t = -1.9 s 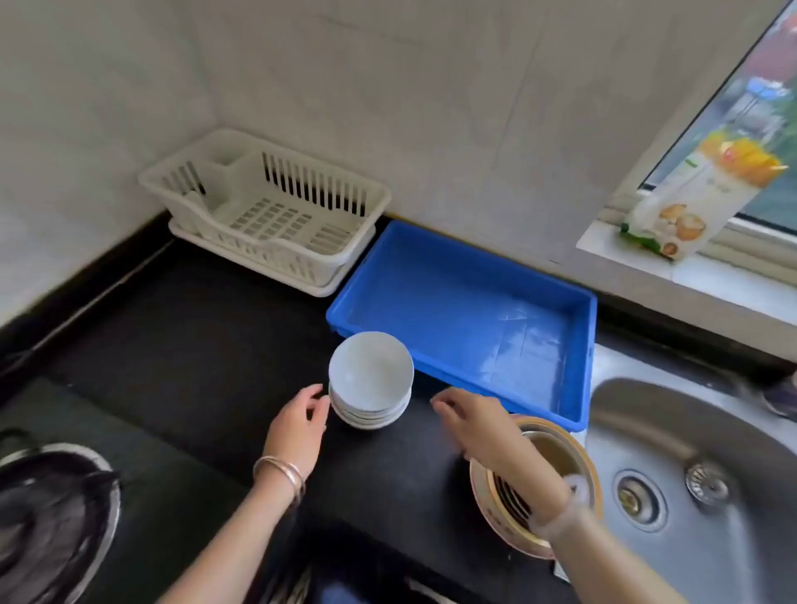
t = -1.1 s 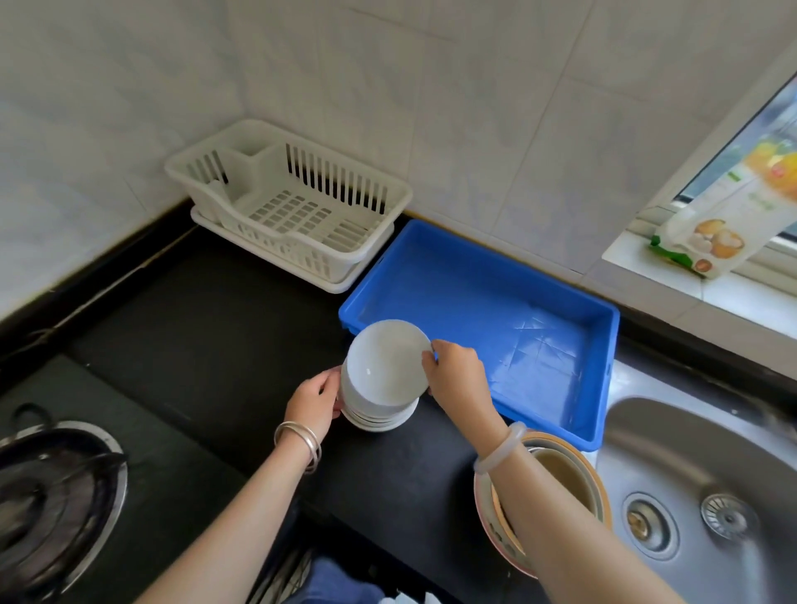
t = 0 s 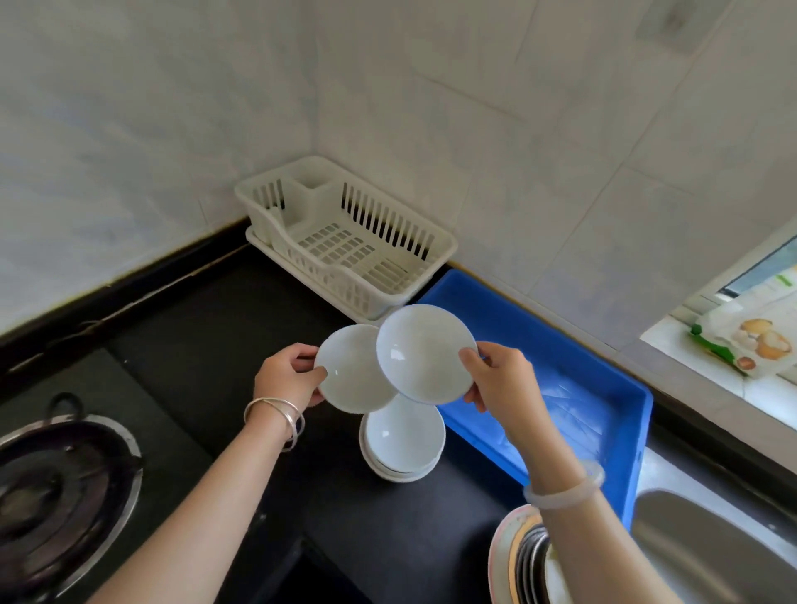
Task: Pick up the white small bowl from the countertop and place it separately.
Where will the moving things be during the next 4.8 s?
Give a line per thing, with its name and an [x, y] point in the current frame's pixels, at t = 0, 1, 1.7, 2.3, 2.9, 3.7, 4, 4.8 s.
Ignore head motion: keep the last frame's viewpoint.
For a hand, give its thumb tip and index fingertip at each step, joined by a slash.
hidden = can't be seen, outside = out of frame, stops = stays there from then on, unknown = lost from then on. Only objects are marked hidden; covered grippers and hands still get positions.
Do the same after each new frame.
small white bowl: [426, 354] [251, 281] [244, 278] [232, 264] [226, 258] stops
small white bowl: [355, 369] [175, 303] [176, 301] [171, 292] stops
small white bowl: [405, 435] [405, 435] [405, 435] [405, 435] [405, 435] [405, 435] [404, 432] [453, 424]
left hand: [322, 368]/[325, 352] [154, 321]/[143, 312] [164, 319]/[160, 323] [165, 310]/[157, 316] [169, 315]/[157, 315] [376, 424]/[372, 406] [374, 426]/[368, 406] [371, 425]/[378, 405]
right hand: [471, 354]/[462, 376] [273, 284]/[272, 288] [261, 283]/[266, 285] [247, 271]/[255, 273] [244, 261]/[253, 269] [430, 416]/[437, 405] [442, 422]/[449, 430] [492, 423]/[493, 428]

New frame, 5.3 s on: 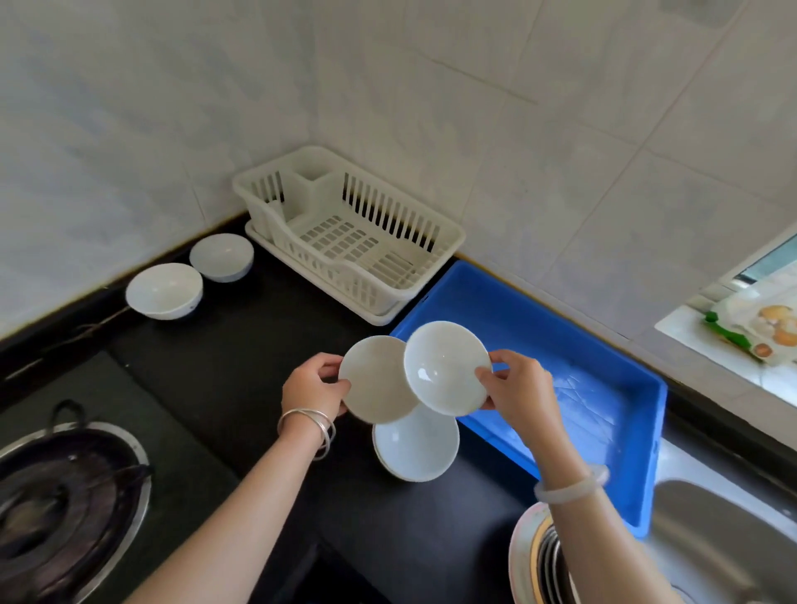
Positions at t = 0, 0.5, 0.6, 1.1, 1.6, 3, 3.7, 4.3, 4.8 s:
small white bowl: [447, 367] [321, 314] [307, 306] [283, 301] [281, 301] [266, 289] stops
small white bowl: [376, 379] [248, 349] [240, 345] [222, 335] [219, 333] [215, 328] stops
small white bowl: [416, 443] [416, 443] [416, 443] [416, 443] [416, 443] [416, 443] [415, 435] [444, 422] [407, 372]
larger white bowl: hidden hidden hidden hidden hidden hidden hidden [405, 454] [338, 412]
left hand: [344, 383]/[349, 360] [213, 362]/[208, 345] [207, 358]/[201, 344] [195, 352]/[184, 338] [194, 351]/[185, 346] [242, 367]/[232, 360] [385, 449]/[374, 421] [386, 449]/[382, 430] [310, 427]/[304, 412]
right hand: [484, 369]/[477, 362] [348, 318]/[349, 313] [331, 311]/[334, 307] [307, 305]/[311, 299] [303, 305]/[309, 301] [320, 306]/[315, 308] [449, 441]/[458, 431] [490, 425]/[482, 418] [446, 379]/[443, 369]

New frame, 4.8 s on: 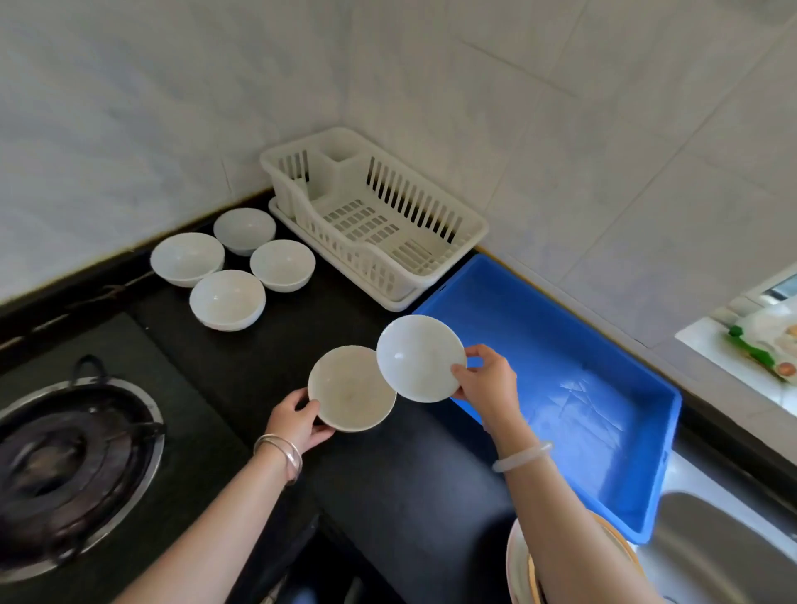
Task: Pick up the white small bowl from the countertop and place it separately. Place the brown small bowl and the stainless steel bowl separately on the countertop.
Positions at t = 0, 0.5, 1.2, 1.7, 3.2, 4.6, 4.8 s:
small white bowl: [421, 357] [343, 315] [337, 313] [332, 306] stops
larger white bowl: [351, 389] [263, 358] [269, 349] stops
small brown bowl: hidden hidden hidden hidden outside [618, 515] [530, 456]
small brown bowl: hidden hidden hidden hidden hidden [525, 492] [445, 454]
left hand: [321, 402]/[316, 388] [232, 382]/[229, 371] [243, 371]/[236, 363] [244, 369]/[240, 365] [578, 551]/[573, 528] [488, 463]/[491, 470] [403, 441]/[407, 447]
right hand: [459, 368]/[457, 357] [365, 323]/[370, 310] [356, 320]/[364, 313] [353, 314]/[358, 309] [635, 597]/[645, 602] [636, 513]/[637, 505] [555, 460]/[551, 451]

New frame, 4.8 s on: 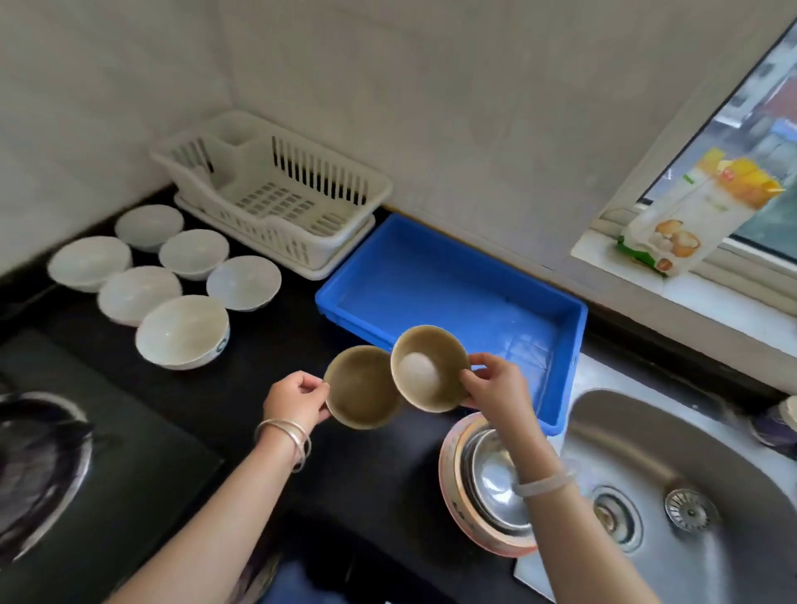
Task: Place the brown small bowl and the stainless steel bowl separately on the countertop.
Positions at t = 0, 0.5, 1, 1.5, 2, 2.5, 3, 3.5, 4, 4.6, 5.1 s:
small brown bowl: [431, 369] [305, 332] [291, 326] stops
small brown bowl: [362, 387] [241, 378] stops
stainless steel bowl: [498, 479] [498, 479] [498, 479] [498, 479] [498, 479] [498, 479] [518, 481] [544, 477] [570, 474] [501, 406] [378, 373]
stainless steel bowl: hidden hidden hidden hidden hidden hidden hidden hidden [506, 486] [430, 413] [319, 417]
left hand: [325, 386]/[327, 390] [212, 394]/[211, 395] [215, 394]/[211, 393] [216, 393]/[212, 385] [203, 391]/[200, 380] [392, 405]/[398, 396] [479, 451]/[476, 433] [481, 448]/[482, 444] [488, 444]/[493, 441] [395, 402]/[396, 395] [280, 421]/[278, 410]
right hand: [463, 373]/[458, 366] [337, 338]/[332, 332] [324, 333]/[322, 328] [317, 330]/[321, 323] [333, 328]/[331, 329] [502, 406]/[495, 411] [549, 472]/[553, 479] [578, 478]/[581, 490] [599, 483]/[593, 476] [533, 409]/[530, 404] [416, 384]/[403, 383]

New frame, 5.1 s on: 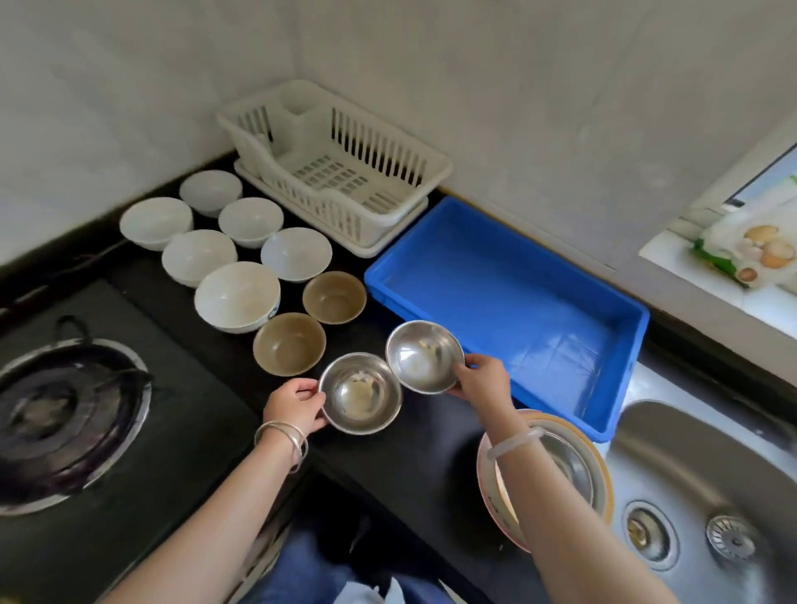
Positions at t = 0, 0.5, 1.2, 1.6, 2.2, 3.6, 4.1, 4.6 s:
stainless steel bowl: [425, 357] [392, 347] [381, 337] stops
stainless steel bowl: [360, 394] [342, 399] [339, 396] stops
stainless steel bowl: [567, 471] [567, 471] [567, 471] [567, 471] [567, 471] [604, 498] [620, 497] [610, 425]
stainless steel bowl: hidden hidden hidden hidden hidden [529, 480] [550, 473] [520, 425]
left hand: [324, 393]/[321, 383] [304, 399]/[305, 391] [301, 398]/[300, 389] [300, 394]/[300, 379] [480, 425]/[481, 409] [511, 452]/[512, 426] [537, 427]/[540, 425] [485, 384]/[489, 383]
right hand: [460, 373]/[447, 370] [423, 363]/[414, 360] [408, 351]/[409, 346] [419, 352]/[421, 348] [582, 488]/[605, 470] [639, 528]/[626, 523] [657, 526]/[647, 513] [637, 449]/[631, 444]

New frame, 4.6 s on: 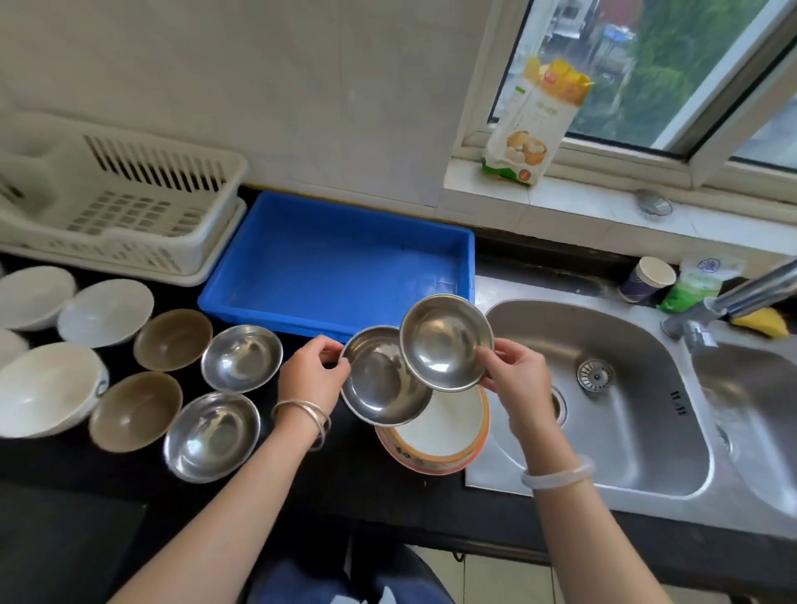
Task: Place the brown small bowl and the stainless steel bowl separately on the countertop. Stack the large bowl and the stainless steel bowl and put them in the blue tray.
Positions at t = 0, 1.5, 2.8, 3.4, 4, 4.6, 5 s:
stainless steel bowl: [446, 341] [315, 370] stops
stainless steel bowl: [385, 376] [305, 454] [294, 441] stops
large orange-rimmed bowl: [440, 420] [440, 420] [432, 408] [419, 413] [487, 402] [528, 460] [539, 467]
left hand: [343, 356]/[346, 353] [257, 445]/[258, 440] [388, 397]/[385, 384] [377, 383]/[381, 380] [438, 366]/[447, 369] [484, 423]/[486, 421] [495, 433]/[494, 425]
right hand: [478, 350]/[470, 348] [358, 365]/[351, 367] [475, 395]/[480, 374] [464, 420]/[461, 413] [541, 426]/[537, 410] [577, 485]/[575, 468] [584, 493]/[580, 478]

